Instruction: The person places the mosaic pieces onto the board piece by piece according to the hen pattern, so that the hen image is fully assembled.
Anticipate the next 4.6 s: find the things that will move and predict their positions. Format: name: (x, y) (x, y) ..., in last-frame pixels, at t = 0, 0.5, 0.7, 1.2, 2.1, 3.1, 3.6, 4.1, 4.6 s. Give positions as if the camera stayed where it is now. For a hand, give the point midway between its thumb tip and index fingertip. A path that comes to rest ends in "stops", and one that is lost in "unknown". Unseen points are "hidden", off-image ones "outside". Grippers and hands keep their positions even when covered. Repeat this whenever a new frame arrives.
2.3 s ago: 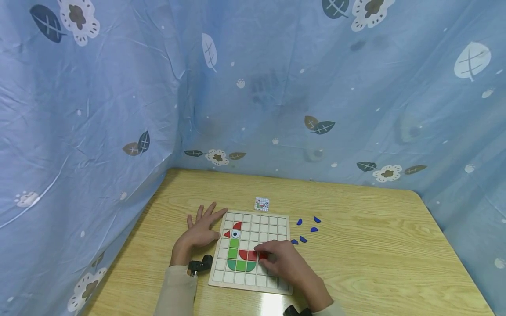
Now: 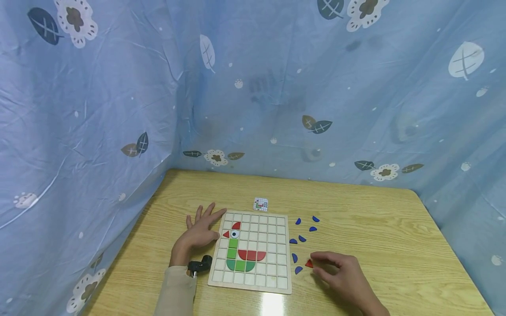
red triangle piece: (309, 263) (308, 264) (309, 264) (306, 262) (256, 269) (238, 279) stops
right hand: (314, 266) (309, 263) (309, 263) (306, 263) (255, 271) (234, 281) (243, 276) (287, 245) (312, 233)

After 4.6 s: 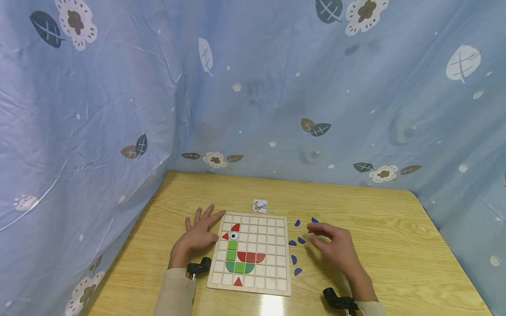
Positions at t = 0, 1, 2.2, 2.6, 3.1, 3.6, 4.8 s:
blue semicircle piece: (311, 231) (315, 248) (312, 246) (298, 239) (269, 242) (260, 249) (261, 250)
right hand: (311, 234) (316, 250) (311, 247) (297, 241) (268, 244) (258, 251) (283, 243)

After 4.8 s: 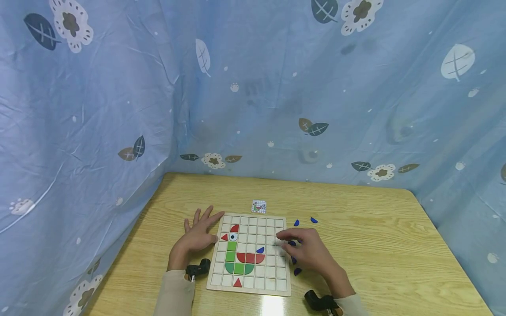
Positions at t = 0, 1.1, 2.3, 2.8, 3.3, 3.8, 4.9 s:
blue semicircle piece: (300, 240) (300, 240) (300, 239) (280, 238) (271, 240) stops
right hand: (282, 243) (314, 243) (300, 239) (281, 238) (270, 241) (267, 243) (296, 249)

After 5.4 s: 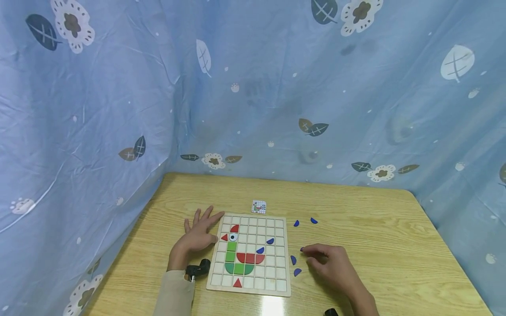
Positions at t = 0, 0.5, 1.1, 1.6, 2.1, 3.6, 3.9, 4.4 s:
blue semicircle piece: (302, 250) (302, 246) (297, 243) (279, 245) (270, 251) stops
right hand: (306, 258) (304, 247) (294, 244) (277, 247) (267, 253) (301, 263) stops

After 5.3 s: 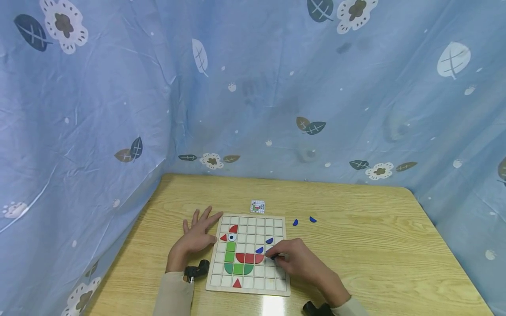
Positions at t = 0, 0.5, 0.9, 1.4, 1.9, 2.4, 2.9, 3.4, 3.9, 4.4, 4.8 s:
blue semicircle piece: (297, 271) (297, 271) (297, 271) (297, 271) (295, 271) (293, 265) (293, 255) (283, 240) (279, 240) stops
right hand: (271, 260) (266, 267) (277, 260) (295, 269) (299, 276) (291, 268) (292, 257) (283, 242) (276, 242) (279, 241) (295, 231)

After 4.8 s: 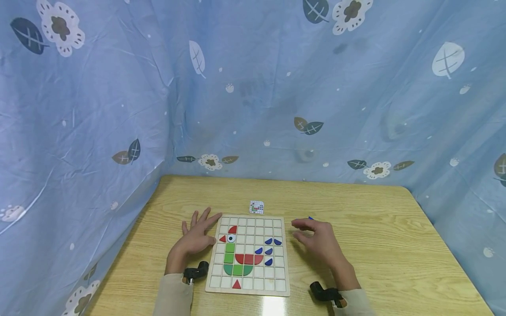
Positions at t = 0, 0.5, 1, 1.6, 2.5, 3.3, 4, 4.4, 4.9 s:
blue semicircle piece: (311, 218) (311, 218) (311, 217) (303, 227) (277, 250) stops
right hand: (294, 231) (312, 219) (311, 218) (304, 227) (277, 251) (283, 242) (290, 220) (295, 226) (299, 231)

